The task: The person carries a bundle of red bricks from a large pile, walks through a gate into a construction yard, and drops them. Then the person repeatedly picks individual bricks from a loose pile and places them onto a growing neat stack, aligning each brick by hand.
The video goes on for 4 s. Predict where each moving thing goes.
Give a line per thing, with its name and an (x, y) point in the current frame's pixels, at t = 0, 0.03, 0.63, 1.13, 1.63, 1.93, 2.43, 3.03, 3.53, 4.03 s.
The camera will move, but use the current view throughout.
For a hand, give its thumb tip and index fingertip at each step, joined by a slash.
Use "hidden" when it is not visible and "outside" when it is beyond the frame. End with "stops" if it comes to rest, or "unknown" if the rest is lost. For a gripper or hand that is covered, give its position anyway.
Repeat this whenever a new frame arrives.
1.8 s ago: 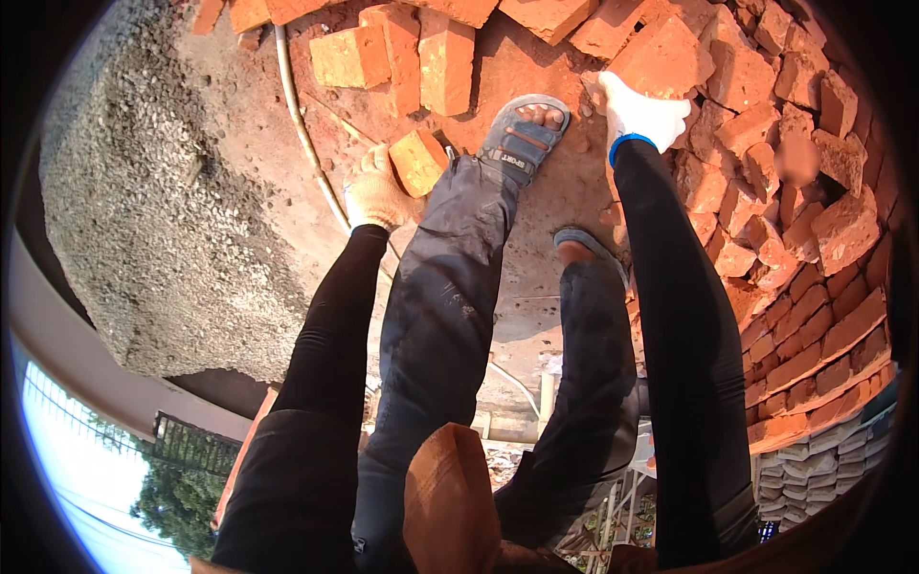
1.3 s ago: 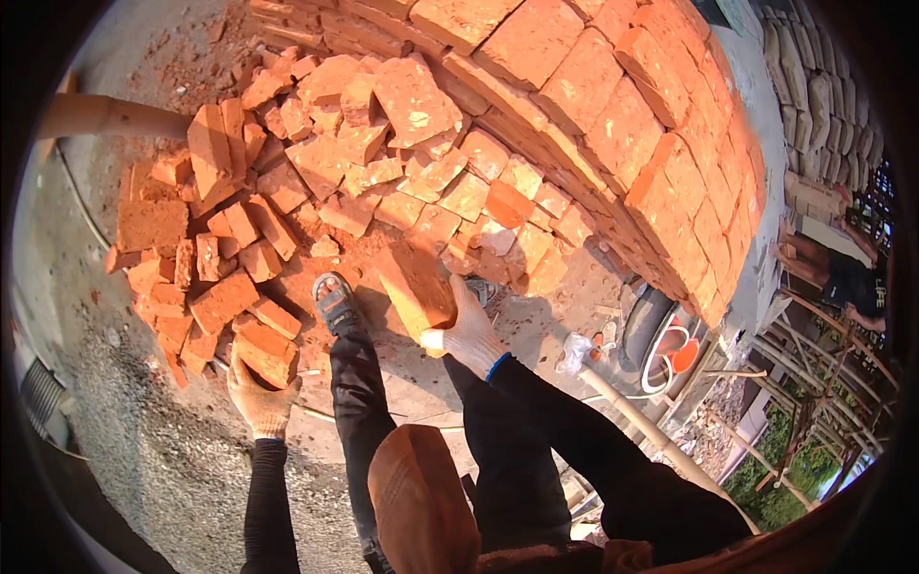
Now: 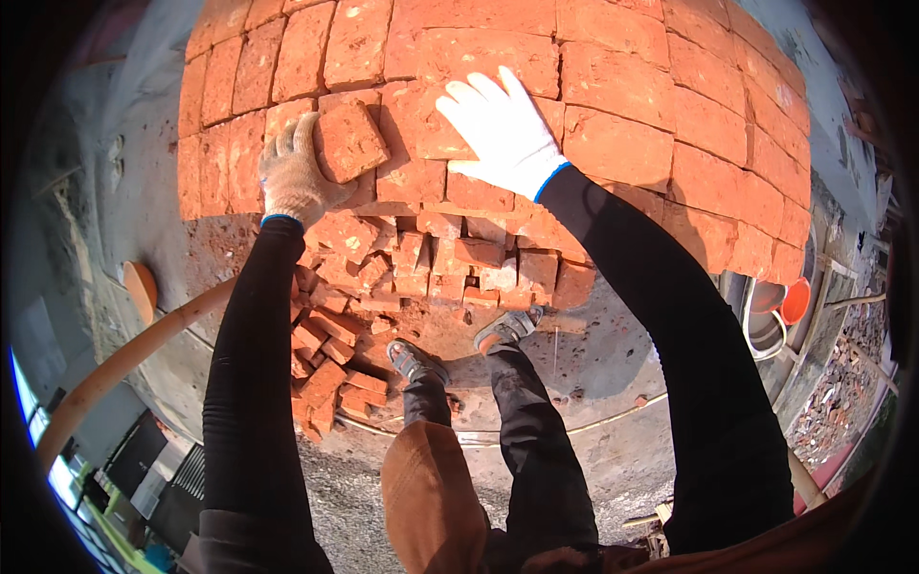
red brick: (347, 141) (346, 141) (368, 172) (483, 195) (474, 199) (474, 198) (490, 196) stops
left hand: (350, 178)/(313, 112) (349, 179)/(313, 113) (372, 217)/(338, 139) (489, 232)/(503, 157) (468, 244)/(392, 187) (451, 211)/(392, 189) (441, 347)/(420, 343) (428, 442)/(430, 444) (367, 422)/(377, 421) (366, 412)/(378, 411)
right hand: (455, 157)/(443, 97) (456, 154)/(446, 95) (602, 124)/(646, 112) (600, 127)/(644, 115) (603, 132)/(647, 118) (601, 130)/(645, 113) (631, 109)/(672, 100) (397, 298)/(378, 278) (387, 439)/(396, 428) (369, 395)/(360, 373)

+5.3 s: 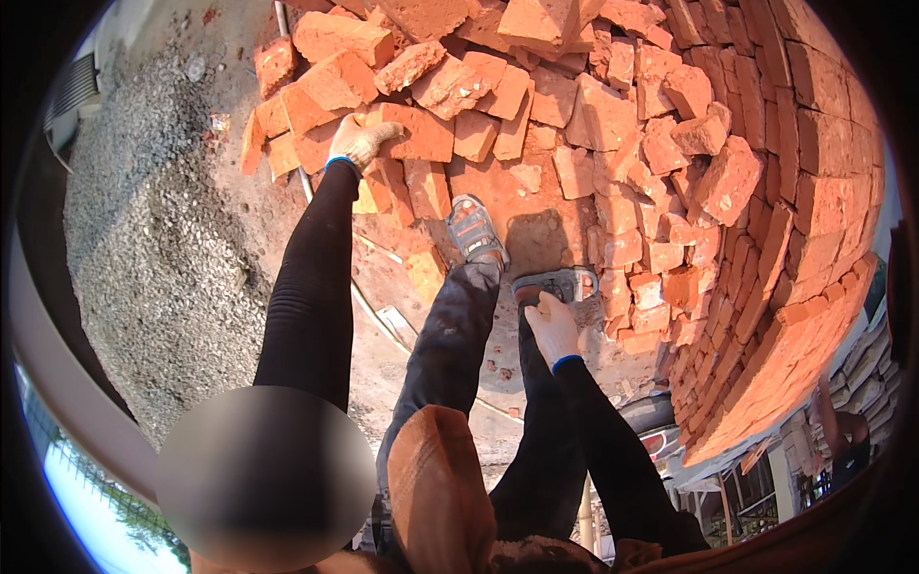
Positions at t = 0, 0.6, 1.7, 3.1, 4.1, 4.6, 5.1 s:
long red brick: (411, 132) (513, 254) (828, 246) (877, 226) (882, 238) stops
red brick: hidden (487, 195) (858, 214) (858, 214) (858, 214) (850, 201) (877, 247)
left hand: (408, 122)/(393, 117) (488, 249)/(474, 228) unknown
right hand: (530, 308)/(543, 295) (547, 350)/(589, 319) (803, 257)/(841, 249) (866, 236)/(881, 229) (807, 338)/(800, 359) (811, 332)/(805, 354) (813, 333)/(811, 357)

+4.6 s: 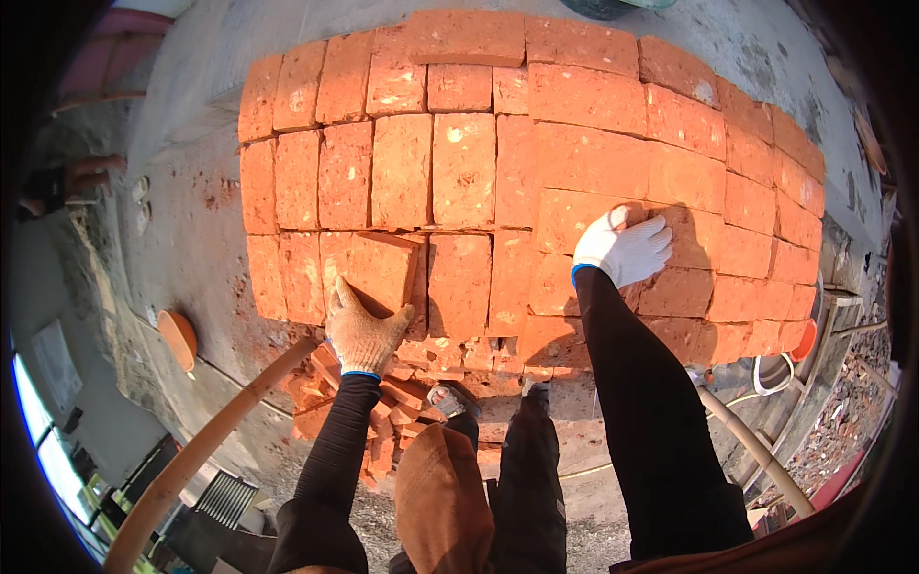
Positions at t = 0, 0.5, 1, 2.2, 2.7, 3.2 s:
red brick: (376, 278) (417, 182) (461, 85) (459, 96) hidden hidden
left hand: (402, 314)/(331, 275) (399, 233)/(378, 151) (462, 143)/(466, 58) (446, 197)/(452, 164) (456, 439)/(452, 432) (444, 477)/(437, 476)
right hand: (623, 209)/(657, 218) (618, 214)/(656, 220) (617, 216)/(654, 223) (622, 212)/(657, 219) (641, 173)/(673, 191) (483, 359)/(489, 321)

